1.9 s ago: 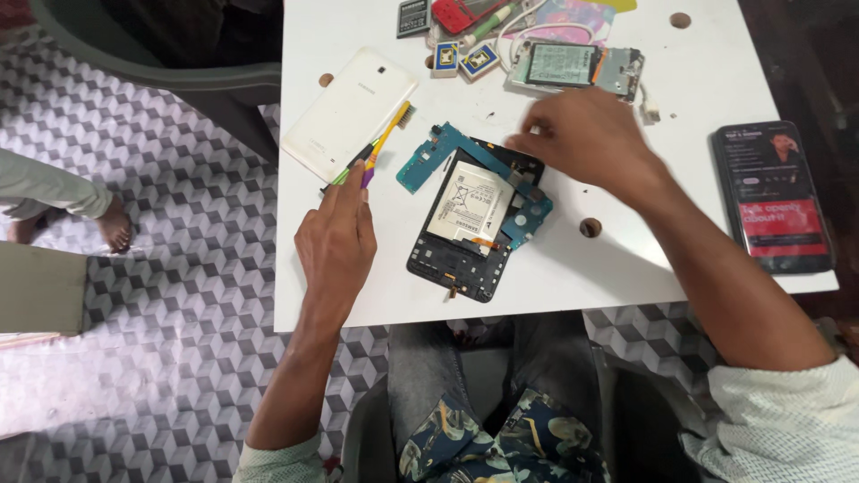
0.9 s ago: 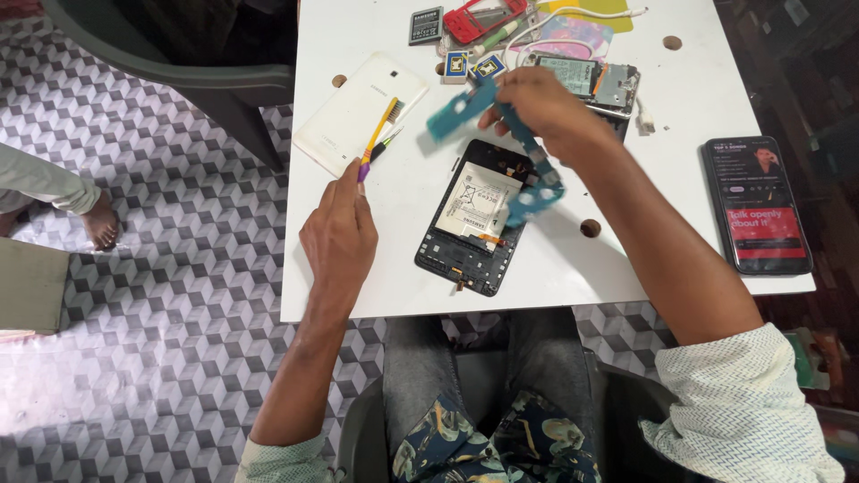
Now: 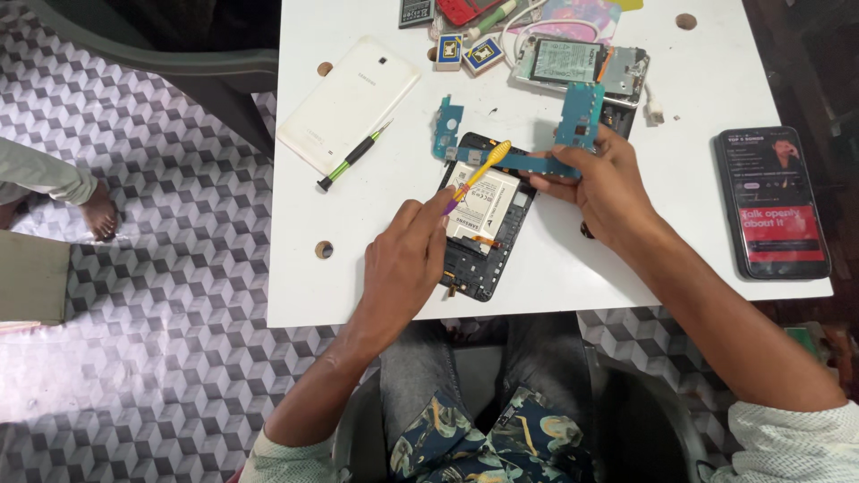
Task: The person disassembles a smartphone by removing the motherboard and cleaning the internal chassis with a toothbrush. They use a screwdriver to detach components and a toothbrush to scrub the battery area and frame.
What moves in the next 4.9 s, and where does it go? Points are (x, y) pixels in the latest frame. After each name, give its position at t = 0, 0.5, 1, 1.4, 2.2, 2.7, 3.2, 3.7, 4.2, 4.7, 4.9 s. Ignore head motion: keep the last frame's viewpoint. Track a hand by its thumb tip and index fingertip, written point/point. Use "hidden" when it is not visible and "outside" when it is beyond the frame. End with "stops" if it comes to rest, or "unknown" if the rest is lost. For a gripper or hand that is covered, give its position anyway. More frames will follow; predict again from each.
yellow and purple toothbrush: (460, 192) (450, 210) (419, 204) (396, 184) (399, 181) (390, 183) (393, 195) (394, 199) (387, 195) (381, 194) (363, 164)
blue motherboard: (513, 162) (513, 181) (518, 183) (516, 182) (522, 189) (526, 191) (531, 196) (529, 196) (535, 199) stops
left hand: (441, 221)/(448, 187) (426, 251)/(434, 210) (412, 240)/(418, 203) (381, 212)/(393, 175) (376, 200)/(390, 175) (372, 199)/(379, 184) (372, 208)/(382, 192) (373, 215)/(391, 204) (369, 212)/(385, 199) (358, 209)/(371, 197) (346, 183)/(350, 166)
right hand: (561, 146)/(558, 136) (571, 162)/(564, 152) (574, 164)/(570, 152) (573, 161)/(568, 154) (570, 142)/(556, 114) (574, 139)/(570, 113) (578, 145)/(581, 102) (579, 146)/(583, 101) (580, 144)/(578, 105) (583, 140)/(576, 106) (584, 127)/(575, 94)

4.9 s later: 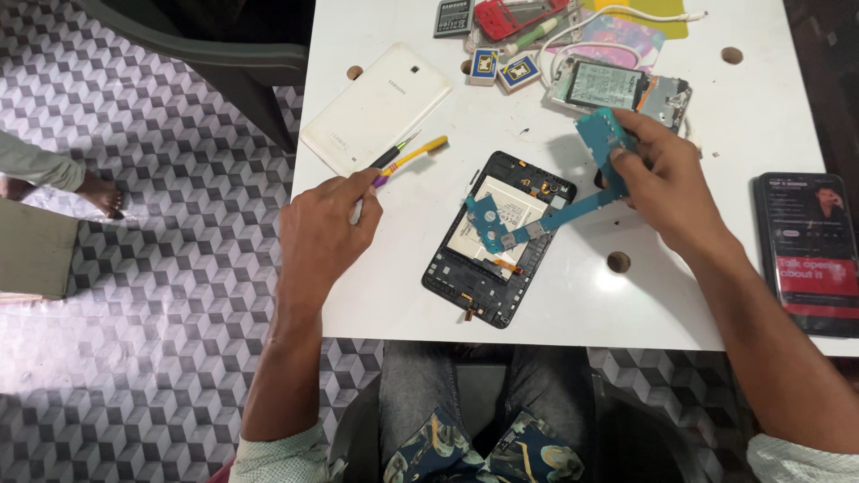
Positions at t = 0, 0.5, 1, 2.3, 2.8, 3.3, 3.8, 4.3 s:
yellow and purple toothbrush: (387, 172) (382, 164) (440, 203) (466, 205) (458, 242) (443, 263) (435, 230) (431, 264)
blue motherboard: (560, 217) (507, 190) (517, 199) (516, 235) (517, 238) (516, 240) (517, 229) (513, 198)
left hand: (367, 189)/(372, 172) (364, 183)/(368, 161) (421, 218)/(434, 197) (435, 221)/(473, 206) (430, 241)/(472, 232) (420, 266)/(458, 260) (416, 250)/(442, 220) (410, 291)/(423, 254)
right hand: (617, 153)/(609, 119) (604, 181)/(600, 178) (599, 159)/(580, 135) (581, 169)/(554, 164) (580, 172)/(554, 166) (581, 171)/(555, 166) (592, 163)/(563, 156) (602, 153)/(584, 140)

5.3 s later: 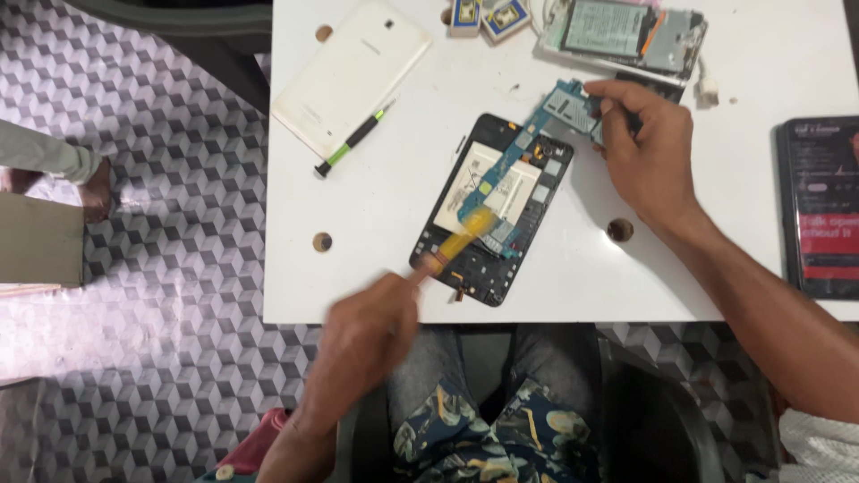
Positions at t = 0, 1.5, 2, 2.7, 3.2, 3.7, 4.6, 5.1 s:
yellow and purple toothbrush: (432, 263) (351, 158) (350, 156) (350, 157) (379, 177) (403, 185) (409, 195) (418, 203)
blue motherboard: (506, 161) (485, 169) (474, 180) (460, 185) stops
left hand: (414, 295)/(430, 253) (350, 195)/(337, 165) (346, 196)/(332, 165) (344, 196)/(333, 166) (368, 206)/(364, 180) (388, 215)/(391, 191) (389, 225)/(402, 198) (393, 226)/(403, 205)
right hand: (605, 101)/(585, 91) (570, 124)/(565, 92) (552, 143)/(544, 113) (537, 172)/(536, 133) (534, 178)/(523, 132) (538, 177)/(523, 133) (539, 169)/(525, 136) (539, 166)/(523, 134)

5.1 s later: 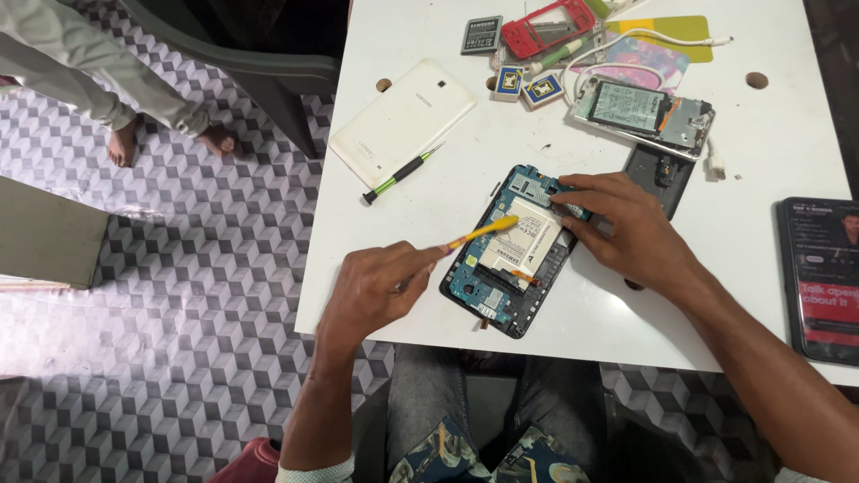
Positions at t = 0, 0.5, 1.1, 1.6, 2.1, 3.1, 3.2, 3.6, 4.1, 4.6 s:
yellow and purple toothbrush: (454, 244) (433, 201) (438, 183) (431, 179) (411, 175) (423, 189) (420, 178) (432, 158) (541, 172) (617, 120)
left hand: (428, 262)/(441, 244) (413, 234)/(424, 203) (413, 230)/(419, 190) (409, 223)/(414, 187) (404, 212)/(396, 184) (412, 213)/(407, 190) (411, 216)/(408, 191) (414, 213)/(411, 196) (558, 238)/(573, 221) (520, 175)/(545, 158)
right hand: (565, 224)/(553, 195) (565, 228)/(557, 188) (563, 227)/(560, 184) (565, 221)/(570, 180) (566, 221)/(572, 182) (566, 220)/(572, 181) (567, 220)/(573, 181) (563, 213)/(574, 169) (578, 134)/(564, 137) (629, 130)/(598, 155)

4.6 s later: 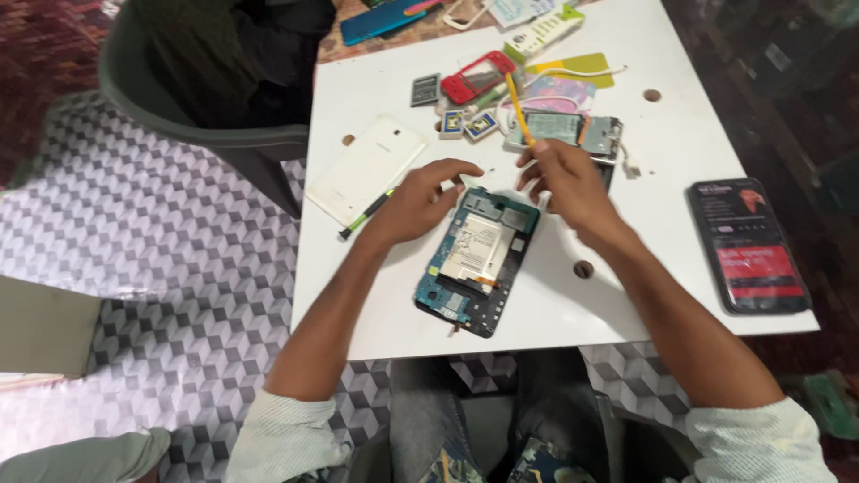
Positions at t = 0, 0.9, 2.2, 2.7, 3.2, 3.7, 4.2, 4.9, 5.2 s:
yellow and purple toothbrush: (529, 140) (505, 173) (480, 218) (521, 201) (499, 218) (520, 220) (518, 205) (478, 216) (493, 217)
left hand: (462, 195)/(481, 178) (448, 210)/(447, 189) (429, 201)/(432, 188) (429, 199)/(434, 189) (429, 199)/(435, 187) (429, 201)/(436, 191) (429, 202)/(435, 191) (423, 200)/(430, 194) (425, 203)/(429, 195)
right hand: (539, 146)/(522, 169) (510, 181)/(512, 182) (481, 221)/(478, 213) (536, 217)/(535, 215) (513, 234)/(497, 199) (530, 239)/(518, 204) (527, 223)/(507, 185) (492, 228)/(467, 212) (509, 227)/(481, 207)

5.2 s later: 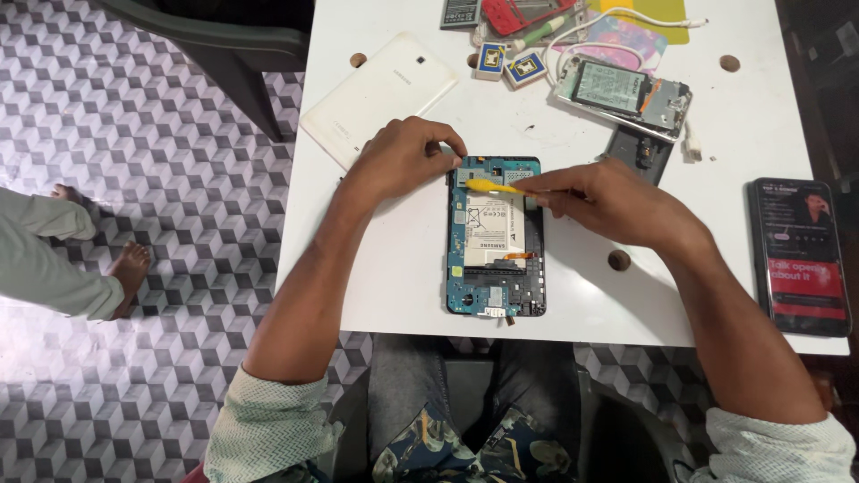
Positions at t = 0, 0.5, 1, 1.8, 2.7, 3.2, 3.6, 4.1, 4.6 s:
yellow and purple toothbrush: (532, 192) (562, 174) (570, 147) (566, 141) (599, 130) (558, 159) (557, 163) (442, 50) (447, 43)
blue motherboard: (458, 236) (444, 237) (457, 242) (422, 222) (482, 203) (477, 213) (475, 223) (472, 215) (476, 211)
left hand: (454, 165)/(459, 156) (450, 165)/(456, 158) (481, 221)/(472, 163) (467, 187)/(465, 162) (490, 152)/(483, 135) (482, 171)/(473, 142) (526, 186)/(550, 146) (443, 85)/(435, 46) (444, 80)/(443, 41)
right hand: (548, 206)/(519, 179) (578, 192)/(542, 162) (574, 158)/(561, 132) (569, 151)/(564, 135) (598, 124)/(582, 128) (554, 165)/(551, 161) (555, 161)/(554, 159) (504, 238)/(504, 214) (491, 289)/(501, 250)

